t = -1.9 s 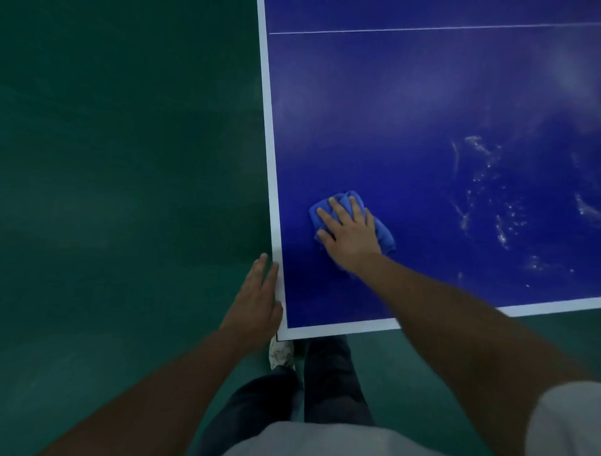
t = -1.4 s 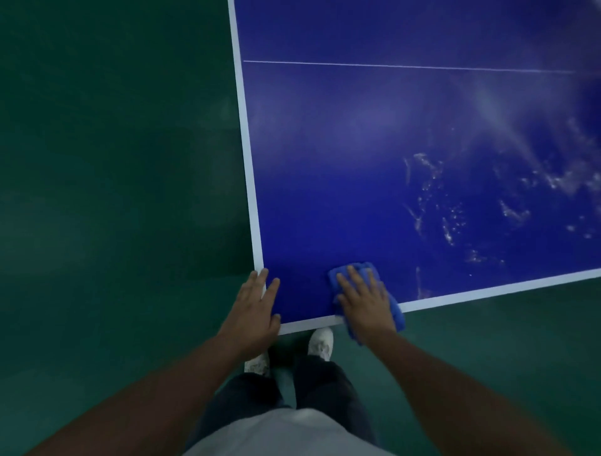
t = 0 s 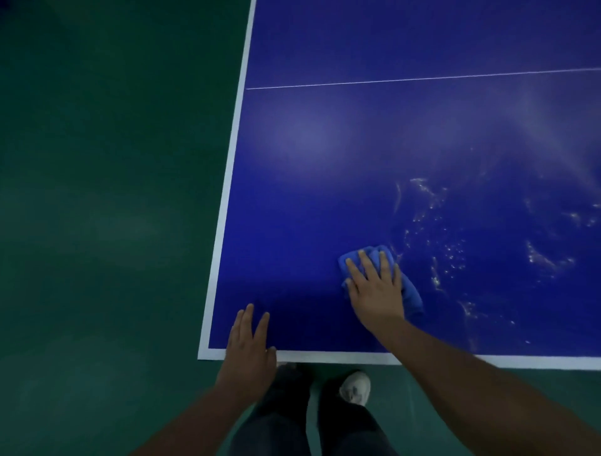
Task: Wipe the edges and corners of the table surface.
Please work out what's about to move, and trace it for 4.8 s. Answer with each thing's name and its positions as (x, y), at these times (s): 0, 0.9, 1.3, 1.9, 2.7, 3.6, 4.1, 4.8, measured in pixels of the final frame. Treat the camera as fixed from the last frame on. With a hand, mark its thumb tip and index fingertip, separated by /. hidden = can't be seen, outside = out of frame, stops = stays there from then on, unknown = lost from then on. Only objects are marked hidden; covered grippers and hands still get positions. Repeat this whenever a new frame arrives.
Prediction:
blue cleaning cloth: (379, 281) (335, 251) (437, 219) (442, 188) (426, 143) (345, 281) (323, 310) (363, 284)
left hand: (273, 339)/(264, 307) (278, 255)/(275, 236) (328, 209)/(321, 185) (337, 199)/(328, 177) (336, 200)/(327, 179) (322, 216)/(322, 195) (291, 278)/(295, 256) (310, 279)/(313, 254)
right hand: (350, 282)/(350, 268) (311, 247)/(317, 236) (419, 203)/(429, 195) (427, 169)/(436, 166) (407, 131)/(414, 124) (328, 299)/(317, 289) (290, 324)/(288, 303) (336, 279)/(341, 268)

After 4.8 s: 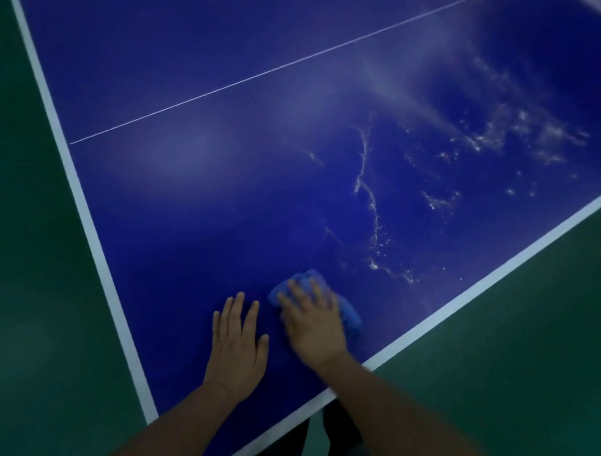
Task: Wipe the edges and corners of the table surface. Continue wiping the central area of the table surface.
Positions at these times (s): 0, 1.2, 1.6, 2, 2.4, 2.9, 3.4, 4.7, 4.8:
blue cleaning cloth: (315, 306) (544, 262) (509, 287) outside outside outside outside outside (585, 319)
left hand: (261, 335)/(251, 304) (383, 315)/(361, 285) (411, 317)/(393, 285) outside outside outside outside (544, 330)/(520, 301) (492, 329)/(467, 301)
right hand: (287, 317)/(286, 300) (536, 246)/(527, 247) (493, 283)/(482, 276) outside outside outside outside outside (577, 320)/(591, 295)

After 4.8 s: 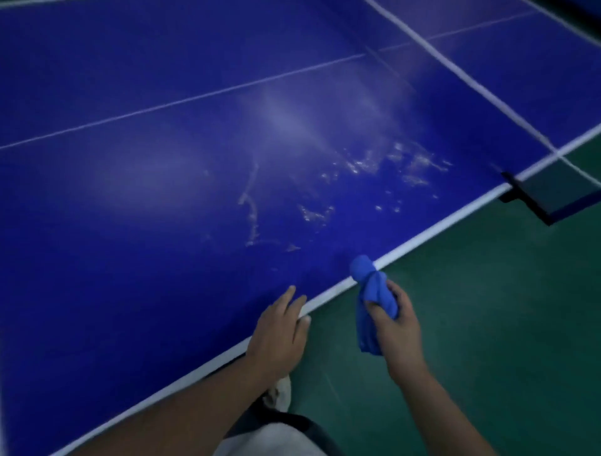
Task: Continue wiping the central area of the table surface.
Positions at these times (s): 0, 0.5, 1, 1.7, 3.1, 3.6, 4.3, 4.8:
blue cleaning cloth: (373, 303) (222, 329) (200, 312) (173, 276) (125, 185) (184, 170) (223, 126) (191, 136)
left hand: (306, 315)/(302, 295) (149, 344)/(148, 330) (141, 331)/(143, 315) (119, 300)/(113, 278) (124, 259)/(61, 229) (160, 218)/(106, 187) (181, 206)/(150, 160) (181, 205)/(148, 157)
right hand: (367, 304)/(378, 282) (226, 343)/(217, 300) (193, 312)/(205, 280) (155, 296)/(150, 284) (93, 188)/(98, 176) (164, 168)/(164, 157) (206, 118)/(206, 118) (176, 139)/(172, 133)

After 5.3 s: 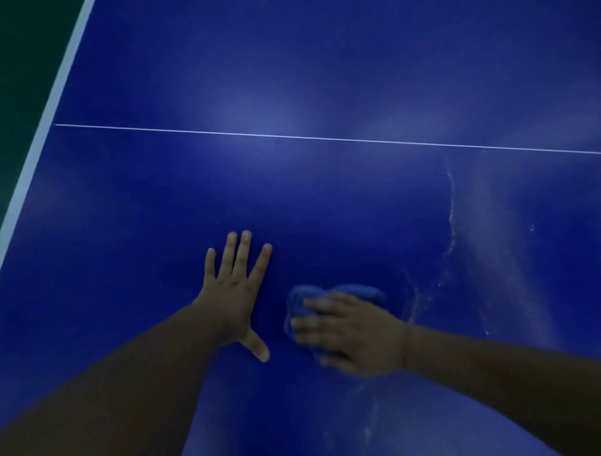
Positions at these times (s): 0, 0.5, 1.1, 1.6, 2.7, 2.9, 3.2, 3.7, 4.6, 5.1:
blue cleaning cloth: (331, 315) (310, 188) (366, 197) (323, 401) outside outside outside outside outside outside
left hand: (273, 360)/(264, 241) (274, 358)/(260, 239) (276, 355)/(209, 272) outside/(216, 365) outside outside outside outside outside outside
right hand: (319, 355)/(298, 329) (288, 195)/(276, 173) (341, 202)/(338, 179) (317, 449)/(287, 415) outside outside outside outside outside outside

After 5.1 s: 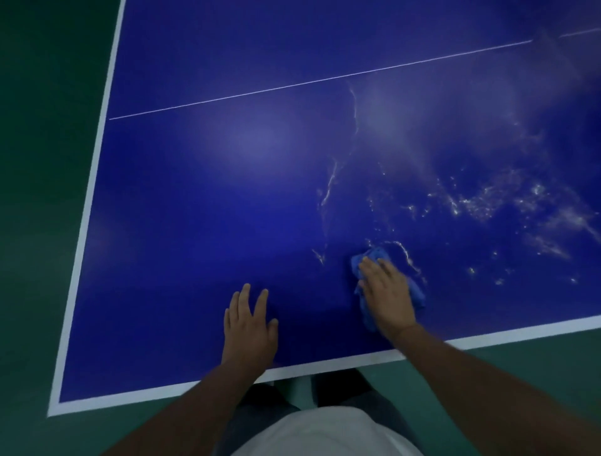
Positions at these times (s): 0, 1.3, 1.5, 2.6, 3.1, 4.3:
blue cleaning cloth: (385, 286) (367, 223) (302, 247) (361, 172) (359, 150) (366, 102)
left hand: (274, 317)/(262, 289) (262, 256)/(257, 228) (262, 245)/(257, 221) (274, 210)/(262, 195) (295, 186)/(279, 174) (329, 146)/(304, 126)
right hand: (361, 282)/(362, 270) (352, 207)/(357, 201) (284, 240)/(285, 231) (353, 151)/(361, 145) (346, 135)/(348, 131) (351, 81)/(352, 89)

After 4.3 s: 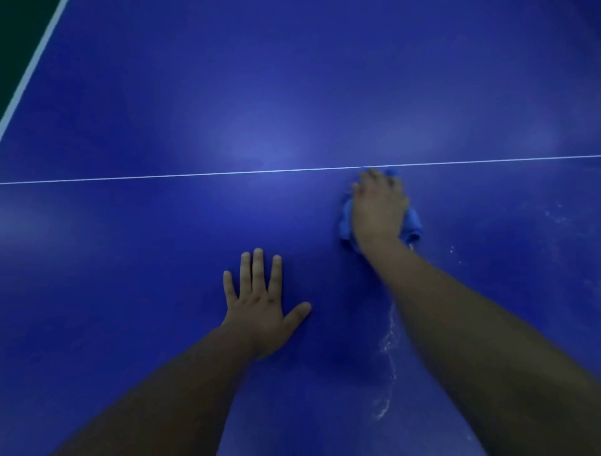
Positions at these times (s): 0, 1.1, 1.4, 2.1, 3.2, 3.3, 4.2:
blue cleaning cloth: (379, 216) (352, 206) (412, 226) (419, 229) (294, 309) (301, 260) (305, 336)
left hand: (308, 302)/(274, 254) (308, 302)/(276, 255) (309, 302)/(275, 255) (287, 313)/(265, 264) (274, 388)/(244, 355) (272, 388)/(241, 349) outside
right hand: (361, 185)/(361, 188) (332, 177)/(338, 173) (405, 186)/(404, 189) (401, 210)/(405, 198) (277, 328)/(258, 311) (269, 266)/(263, 247) (273, 343)/(262, 325)

